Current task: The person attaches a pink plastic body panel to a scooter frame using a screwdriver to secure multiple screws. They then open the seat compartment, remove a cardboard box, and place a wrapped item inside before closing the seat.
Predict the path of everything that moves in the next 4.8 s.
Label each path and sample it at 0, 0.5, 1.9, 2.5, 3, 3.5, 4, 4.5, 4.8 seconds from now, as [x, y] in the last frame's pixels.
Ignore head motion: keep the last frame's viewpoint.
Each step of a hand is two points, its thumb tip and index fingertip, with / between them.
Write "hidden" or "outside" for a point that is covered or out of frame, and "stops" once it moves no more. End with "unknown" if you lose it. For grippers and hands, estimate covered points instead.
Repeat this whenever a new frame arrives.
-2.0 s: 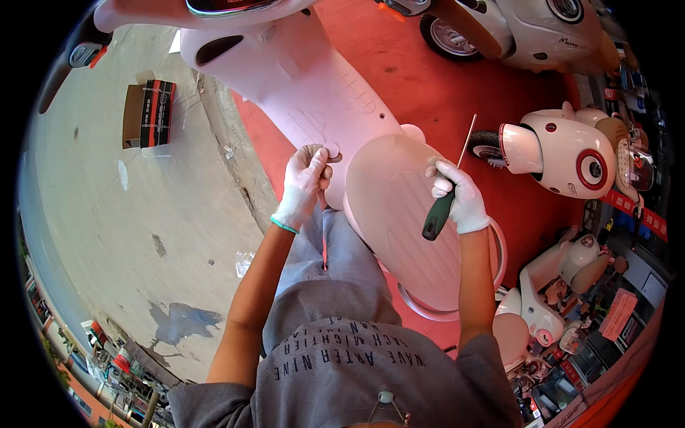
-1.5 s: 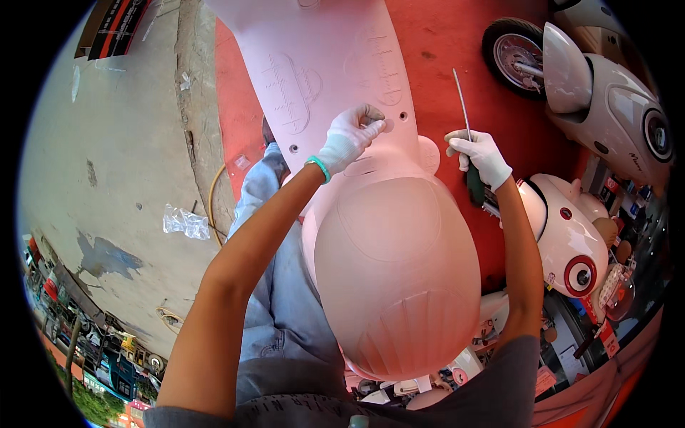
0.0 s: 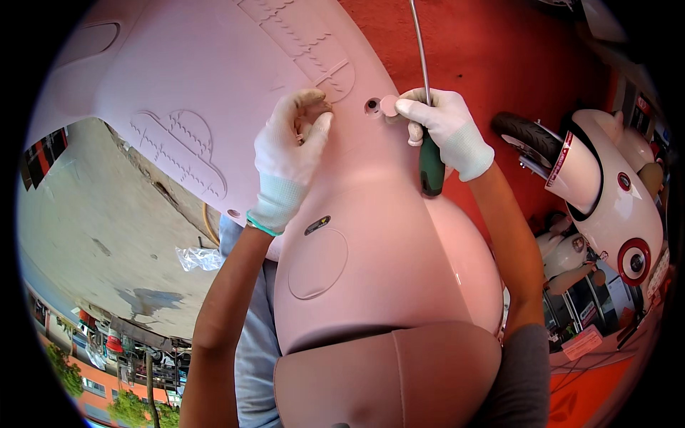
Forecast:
green-handled screwdriver: [429, 112] [427, 110] [436, 102] [438, 103] [427, 109] [425, 106] [415, 106] stops
small round pink screw cap: [390, 105] [386, 107] [390, 108] [397, 101] [386, 108] [385, 112] [376, 109] stops
left hand: [323, 118]/[316, 98] [332, 123]/[325, 103] [330, 132]/[324, 113] [327, 132]/[323, 113] [391, 128]/[377, 97] [374, 118]/[375, 84] [373, 122]/[370, 103] [369, 120]/[369, 105] [371, 117]/[368, 104]
right hand: [401, 101]/[397, 110] [401, 103]/[399, 110] [408, 107]/[399, 106] [412, 98]/[407, 102] [404, 103]/[394, 111] [397, 108]/[394, 114] [388, 107]/[388, 117] [388, 111]/[388, 122] [387, 112]/[389, 123]

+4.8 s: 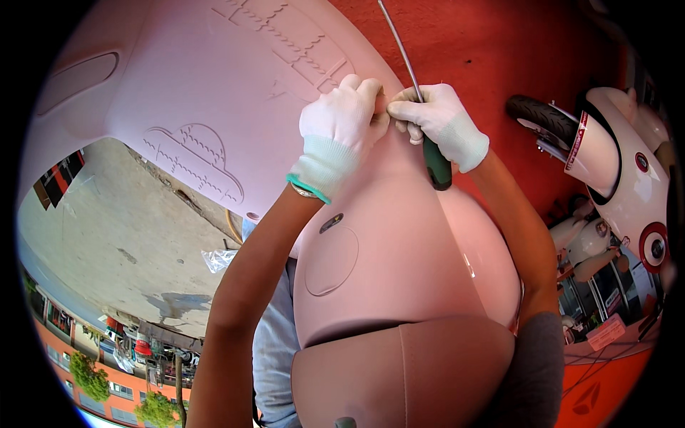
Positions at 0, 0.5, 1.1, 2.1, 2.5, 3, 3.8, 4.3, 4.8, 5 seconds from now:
green-handled screwdriver: [421, 100] [413, 97] [420, 98] [413, 95] [417, 93] [429, 94] [393, 107] [398, 95] [405, 87] [410, 79]
left hand: [377, 112]/[373, 100] [374, 111]/[372, 101] [371, 95]/[365, 84] [375, 107]/[369, 96] [364, 97]/[372, 88] [350, 65]/[363, 56] [336, 94]/[340, 79] [314, 99]/[313, 88] [359, 116]/[359, 106] [370, 106]/[367, 98]
right hand: [392, 106]/[396, 117] [390, 106]/[398, 109] [390, 107]/[402, 107] [387, 101]/[392, 104] [392, 102]/[396, 104] [400, 99]/[402, 96] [394, 107]/[380, 95] [396, 105]/[381, 91] [390, 103]/[388, 89] [387, 95]/[390, 91]

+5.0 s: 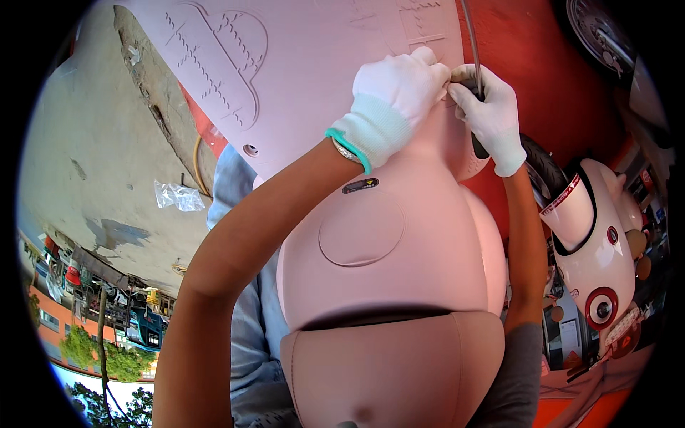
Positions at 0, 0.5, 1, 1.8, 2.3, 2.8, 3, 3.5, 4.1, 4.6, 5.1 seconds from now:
green-handled screwdriver: [478, 83] [479, 90] [485, 89] [247, 39] [107, 165] [191, 250] [199, 243] [233, 223] [257, 188] [253, 188] [249, 194]
small round pink screw cap: hidden hidden hidden [203, 217] [144, 250] [153, 229] [165, 224] [201, 205] [229, 168] [231, 165] [226, 168]
left hand: [435, 87]/[434, 79] [438, 77]/[435, 62] [443, 70]/[428, 48] [191, 218]/[200, 184] [147, 261]/[135, 221] [144, 228]/[143, 198] [161, 220]/[160, 198] [191, 206]/[191, 182] [224, 160]/[227, 156] [222, 159]/[228, 151] [221, 167]/[229, 151]
right hand: [452, 86]/[454, 84] [449, 90]/[460, 88] [452, 84]/[468, 97] [232, 74]/[285, 47] [100, 182]/[115, 180] [163, 245]/[165, 233] [169, 239]/[173, 231] [206, 215]/[209, 210] [234, 178]/[237, 170] [235, 179]/[237, 178] [230, 182]/[236, 173]

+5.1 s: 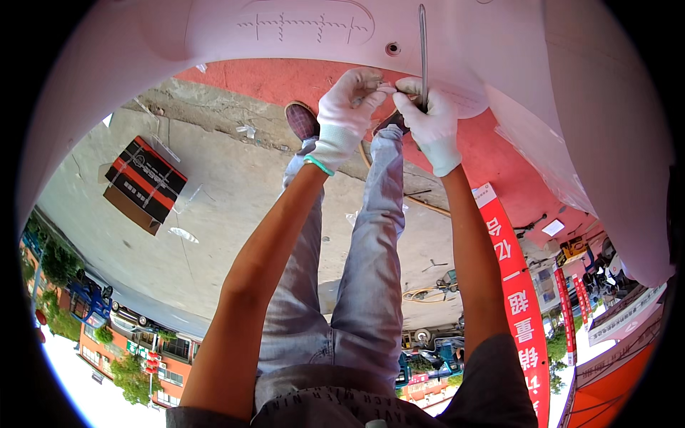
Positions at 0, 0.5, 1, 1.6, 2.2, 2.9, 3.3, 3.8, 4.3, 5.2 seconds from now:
green-handled screwdriver: [424, 94] [426, 98] [430, 101] [431, 90] [418, 62] [417, 58] [419, 57] [420, 55] [427, 72] [367, 234]
small round pink screw cap: [386, 89] [375, 86] [395, 94] [395, 86] [391, 57] [395, 53] [395, 52] [394, 55] hidden hidden
left hand: [382, 92]/[377, 77] [372, 91]/[375, 83] [389, 102]/[383, 69] [389, 91]/[384, 80] [383, 55]/[380, 48] [390, 52]/[381, 49] [391, 51]/[375, 50] [390, 51]/[370, 53] [359, 53]/[349, 54] [277, 243]/[278, 243]
right hand: [399, 94]/[398, 86] [398, 98]/[397, 90] [403, 98]/[397, 92] [406, 89]/[400, 87] [402, 59]/[398, 59] [402, 52]/[404, 56] [404, 50]/[418, 53] [401, 50]/[420, 55] [407, 79]/[420, 86] [372, 248]/[370, 248]

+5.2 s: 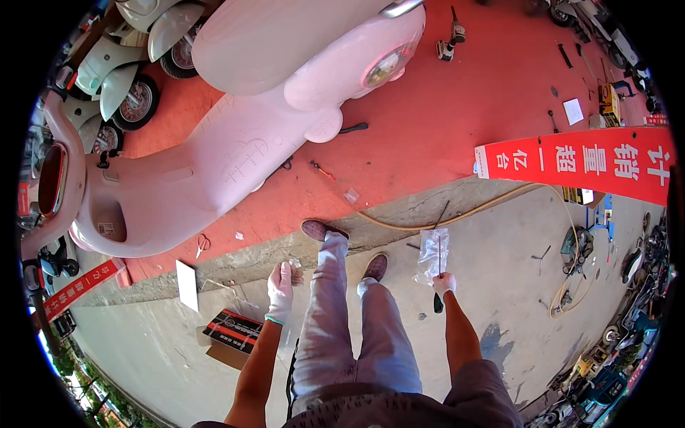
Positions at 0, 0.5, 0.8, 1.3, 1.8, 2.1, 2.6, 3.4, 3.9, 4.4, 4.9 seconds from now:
green-handled screwdriver: [439, 278] [459, 276] [424, 279] stops
cordless impact wrench: [453, 37] [453, 37] [453, 37] [453, 37] [453, 37] [453, 37] [453, 41] [510, 131] [508, 119] hidden hidden
left hand: [285, 262]/[295, 271] [258, 277]/[271, 280] [256, 277]/[263, 268] [262, 34]/[237, 30] outside outside outside outside outside outside unknown
right hand: [436, 277]/[437, 279] [453, 282]/[455, 282] [465, 272]/[464, 274] [477, 184]/[474, 188] [508, 134]/[507, 143] [477, 59]/[485, 64] [452, 38]/[459, 43] [517, 120]/[519, 123] [515, 102]/[518, 109] [468, 46]/[466, 54] [231, 65]/[233, 75]

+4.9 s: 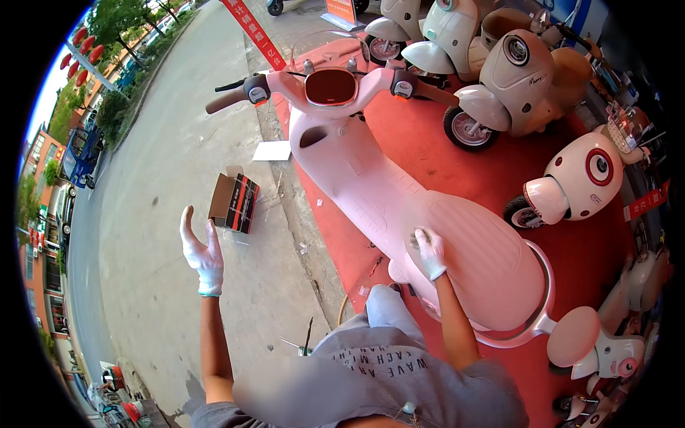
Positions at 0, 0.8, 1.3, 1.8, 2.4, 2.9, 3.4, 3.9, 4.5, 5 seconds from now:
pink padded scooter seat: [476, 262] [476, 262] [476, 262] [476, 262] [476, 262] [476, 262] [450, 227] [408, 156] [387, 152] [387, 152]
pink panel wrapped in clear plastic: hidden hidden hidden hidden hidden hidden hidden [415, 197] [443, 254] [436, 255]
left hand: [213, 219]/[192, 205] [231, 108]/[233, 76] [228, 109]/[233, 80] [229, 107]/[234, 79] [250, 121]/[236, 97] [438, 307]/[442, 300] [400, 244]/[418, 244] [374, 219]/[391, 228] [404, 242]/[409, 234] [447, 249]/[464, 233]
right hand: [419, 230]/[415, 228] [361, 121]/[367, 123] [353, 119]/[359, 120] [345, 117]/[352, 117] [360, 120]/[367, 117] [365, 124]/[372, 121] [380, 147]/[387, 140] [508, 68]/[508, 78] [477, 266]/[480, 261] [461, 270]/[459, 261]

